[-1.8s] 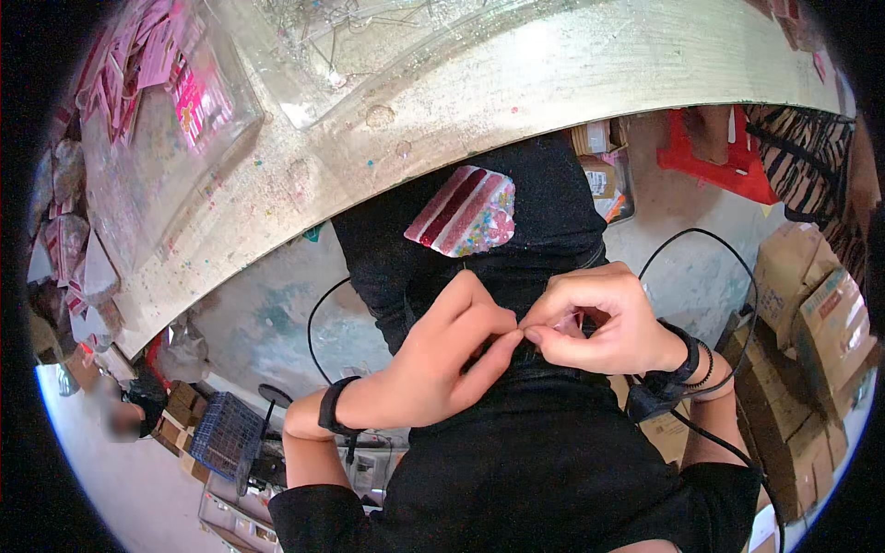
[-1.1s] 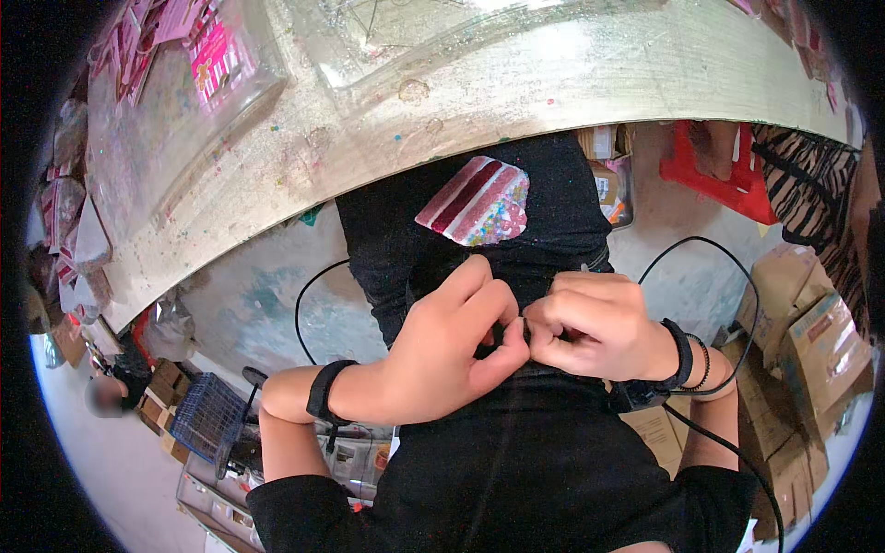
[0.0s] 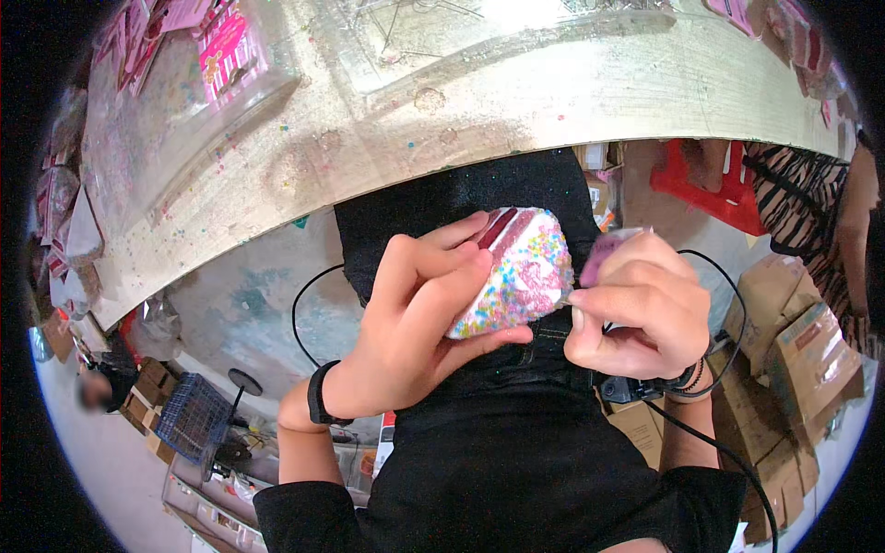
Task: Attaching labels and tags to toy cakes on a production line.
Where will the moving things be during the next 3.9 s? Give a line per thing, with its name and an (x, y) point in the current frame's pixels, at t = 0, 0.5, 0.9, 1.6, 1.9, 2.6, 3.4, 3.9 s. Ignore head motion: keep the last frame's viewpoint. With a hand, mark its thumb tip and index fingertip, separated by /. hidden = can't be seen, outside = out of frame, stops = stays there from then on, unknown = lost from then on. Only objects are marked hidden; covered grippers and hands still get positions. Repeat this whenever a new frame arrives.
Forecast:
glittery toy cake slice: (514, 271) (507, 280) (507, 279) (513, 294) (513, 287) (501, 271) (516, 255) (522, 273)
pink paper hang tag: (606, 254) (603, 282) (590, 288) (595, 214) (567, 243) (556, 321) (571, 311) hidden
left hand: (516, 340)/(498, 255) (519, 352)/(495, 271) (520, 346)/(494, 275) (517, 358)/(494, 267) (519, 359)/(497, 267) (482, 310)/(497, 275) (503, 295)/(504, 268) (525, 307)/(518, 258)
right hand: (575, 298)/(585, 297) (566, 320)/(584, 310) (560, 339)/(581, 306) (582, 301)/(583, 296) (584, 325)/(592, 304) (577, 323)/(565, 300) (559, 282)/(585, 263) (557, 298)/(561, 286)

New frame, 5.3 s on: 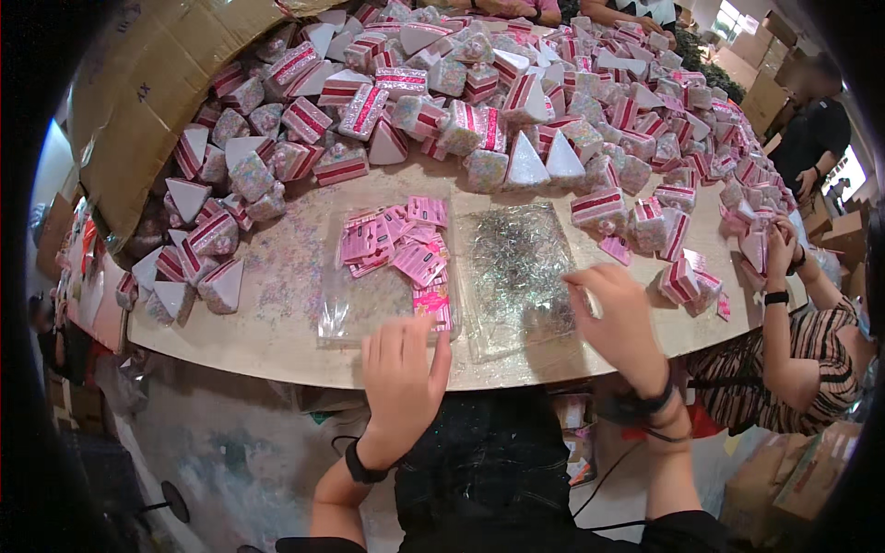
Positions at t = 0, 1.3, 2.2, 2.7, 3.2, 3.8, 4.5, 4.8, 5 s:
pink paper hang tag: (431, 304) (379, 275) (535, 324) (566, 353) (547, 337) (552, 330) (554, 387) (536, 400) (532, 412)
left hand: (449, 344)/(432, 321) (363, 273)/(358, 265) (493, 343)/(489, 341) (552, 376)/(553, 341) (522, 346)/(522, 327) (528, 325)/(526, 317) (509, 355)/(509, 303) (473, 364)/(495, 327) (464, 376)/(488, 351)
right hand: (580, 292)/(580, 272) (595, 297)/(604, 287) (571, 278)/(566, 277) (581, 282)/(581, 278) (573, 280)/(581, 275) (569, 279)/(581, 276) (513, 329)/(509, 316) (489, 355)/(490, 346) (484, 369)/(490, 361)

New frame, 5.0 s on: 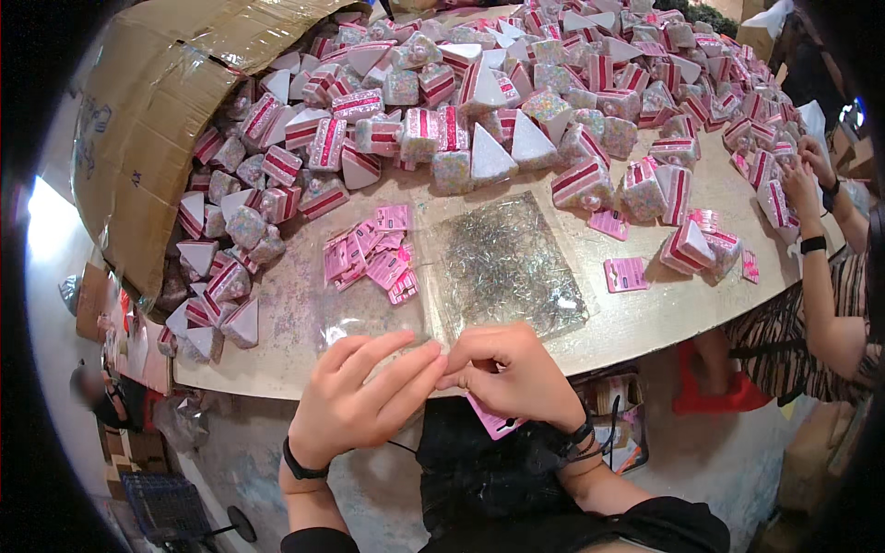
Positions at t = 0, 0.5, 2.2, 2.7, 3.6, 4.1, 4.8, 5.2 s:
glittery toy cake slice: (241, 324) (241, 324) (338, 350) (389, 376) (390, 367) (396, 374) (393, 384) (396, 384)
pink paper hang tag: (494, 416) (487, 418) (461, 386) (434, 404) (462, 403) (457, 413) stops
left hand: (421, 384)/(435, 359) (406, 392)/(417, 373) (331, 369)/(324, 363) (398, 401)/(390, 390) (415, 395)/(420, 396) (417, 401)/(409, 405) (418, 408)/(407, 413) (421, 409)/(414, 414)
right hand: (445, 375)/(450, 367) (440, 378)/(436, 369) (459, 351)/(451, 346) (441, 377)/(430, 372) (455, 376)/(452, 366) stops

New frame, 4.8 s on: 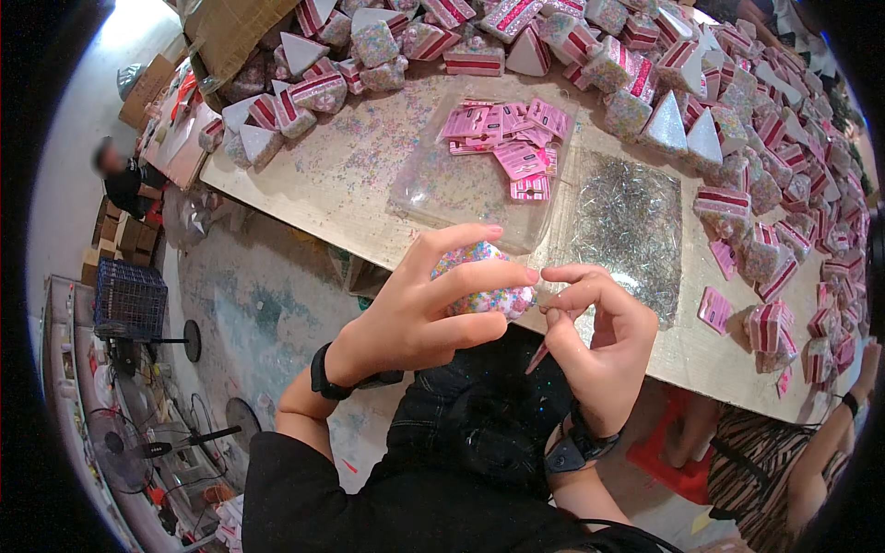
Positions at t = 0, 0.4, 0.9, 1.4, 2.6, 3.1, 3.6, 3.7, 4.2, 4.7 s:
pink paper hang tag: (538, 357) (539, 351) (539, 352) (521, 337) hidden hidden hidden hidden hidden hidden
left hand: (488, 320)/(488, 323) (489, 323)/(493, 326) (492, 324)/(496, 326) (485, 332)/(489, 332) (470, 270)/(468, 244) (446, 245)/(432, 218) (431, 237)/(418, 213) (434, 236)/(421, 214) (425, 235)/(413, 212) (433, 241)/(419, 227)

